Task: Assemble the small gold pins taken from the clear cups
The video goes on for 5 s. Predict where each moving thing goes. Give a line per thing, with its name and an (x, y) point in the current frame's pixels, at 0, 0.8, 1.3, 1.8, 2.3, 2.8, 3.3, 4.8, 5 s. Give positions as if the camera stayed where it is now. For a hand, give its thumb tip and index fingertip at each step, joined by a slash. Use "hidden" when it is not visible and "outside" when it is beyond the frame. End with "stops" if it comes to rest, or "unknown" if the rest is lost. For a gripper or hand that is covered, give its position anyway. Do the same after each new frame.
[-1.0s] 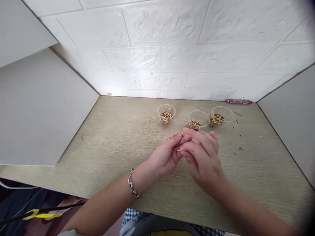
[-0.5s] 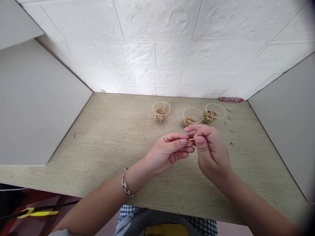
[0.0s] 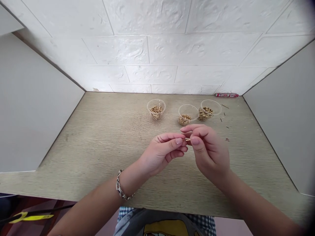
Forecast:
left hand: (184, 141)/(185, 138) (184, 140)/(185, 138) (175, 137)/(178, 134) (177, 135)/(179, 131) (173, 133)/(173, 129) (172, 133)/(173, 129) (173, 134)/(174, 130) stops
right hand: (190, 138)/(189, 144) (186, 139)/(187, 146) (178, 145)/(178, 144) (177, 143)/(177, 143) (190, 133)/(188, 127) unknown

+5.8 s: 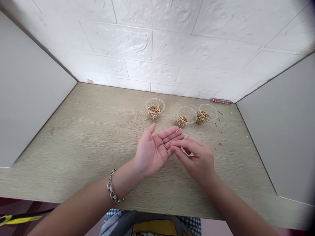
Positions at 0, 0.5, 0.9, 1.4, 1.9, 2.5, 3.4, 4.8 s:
small gold pin: (178, 130) (181, 129) (182, 131) (183, 132) (184, 132) (186, 134) (163, 123) hidden
small gold pin: (167, 147) (168, 146) (170, 149) (171, 150) (170, 149) (171, 151) (182, 132) hidden
small gold pin: (165, 146) (166, 147) (168, 149) (169, 150) (169, 150) (170, 150) (158, 140) hidden
left hand: (157, 124)/(178, 128) (154, 123)/(180, 127) (156, 123)/(182, 130) (157, 125)/(184, 131) (157, 125)/(184, 131) (158, 124)/(187, 131) (145, 121)/(163, 122) (170, 133)/(173, 134)
right hand: (175, 146)/(172, 147) (174, 151)/(171, 148) (174, 152)/(169, 150) (178, 149)/(172, 151) (173, 155)/(172, 150) (173, 155)/(171, 150) (184, 134)/(181, 133) (196, 137)/(195, 120)

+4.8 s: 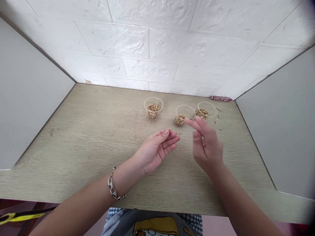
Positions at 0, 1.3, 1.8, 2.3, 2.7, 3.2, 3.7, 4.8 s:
small gold pin: hidden (178, 137) (178, 137) (177, 137) (177, 137) (177, 137) (167, 132) (167, 132)
left hand: (169, 132)/(172, 133) (178, 137)/(180, 136) (178, 138)/(181, 139) (178, 138)/(180, 139) (178, 138)/(180, 139) (177, 137)/(177, 136) (166, 134)/(168, 131) (166, 132)/(168, 130)
right hand: (194, 135)/(193, 118) (182, 135)/(182, 133) (181, 135)/(181, 134) (181, 137)/(181, 136) (182, 137)/(182, 136) (184, 138)/(183, 138) (170, 152)/(167, 151) (165, 143)/(164, 144)

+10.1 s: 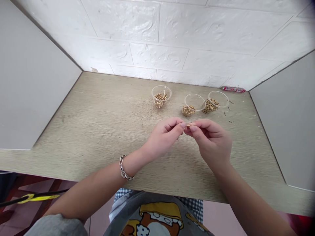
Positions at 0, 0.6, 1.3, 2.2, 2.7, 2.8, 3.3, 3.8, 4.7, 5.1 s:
small gold pin: (188, 125) (189, 125) (189, 125) (187, 124) (187, 123) (187, 123) (186, 119) (185, 120) (188, 124) (188, 124)
left hand: (187, 123)/(186, 134) (187, 124)/(186, 134) (187, 124)/(186, 134) (186, 123)/(183, 132) (185, 123)/(183, 132) (184, 122)/(183, 133) (179, 117)/(183, 123) (181, 119)/(184, 125) (186, 124)/(188, 132) (186, 124)/(188, 132)
right hand: (190, 129)/(189, 129) (190, 129)/(190, 128) (191, 129)/(190, 129) (189, 127)/(189, 127) (188, 127)/(187, 128) (188, 127)/(186, 128) (191, 125)/(187, 125) (189, 124)/(186, 121) (190, 124)/(190, 124) (190, 125)/(189, 125)

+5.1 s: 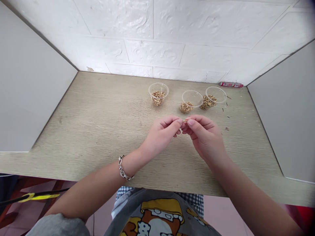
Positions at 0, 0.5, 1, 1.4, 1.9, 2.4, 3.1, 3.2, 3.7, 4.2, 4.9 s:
left hand: (184, 120)/(185, 129) (184, 121)/(185, 129) (185, 122)/(186, 130) (183, 122)/(183, 131) (185, 122)/(186, 129) (176, 119)/(181, 124) (174, 117)/(175, 123) (174, 117)/(175, 123) (175, 122)/(174, 129) (168, 123)/(168, 125) (162, 110)/(179, 114)
right hand: (187, 122)/(186, 122) (187, 123)/(186, 124) (188, 125)/(186, 125) (188, 125)/(185, 127) (189, 125)/(186, 125) (192, 124)/(190, 124) (177, 138)/(174, 140) (178, 138)/(174, 138) (176, 141)/(171, 143) (177, 144)/(173, 146) (175, 134)/(172, 134)

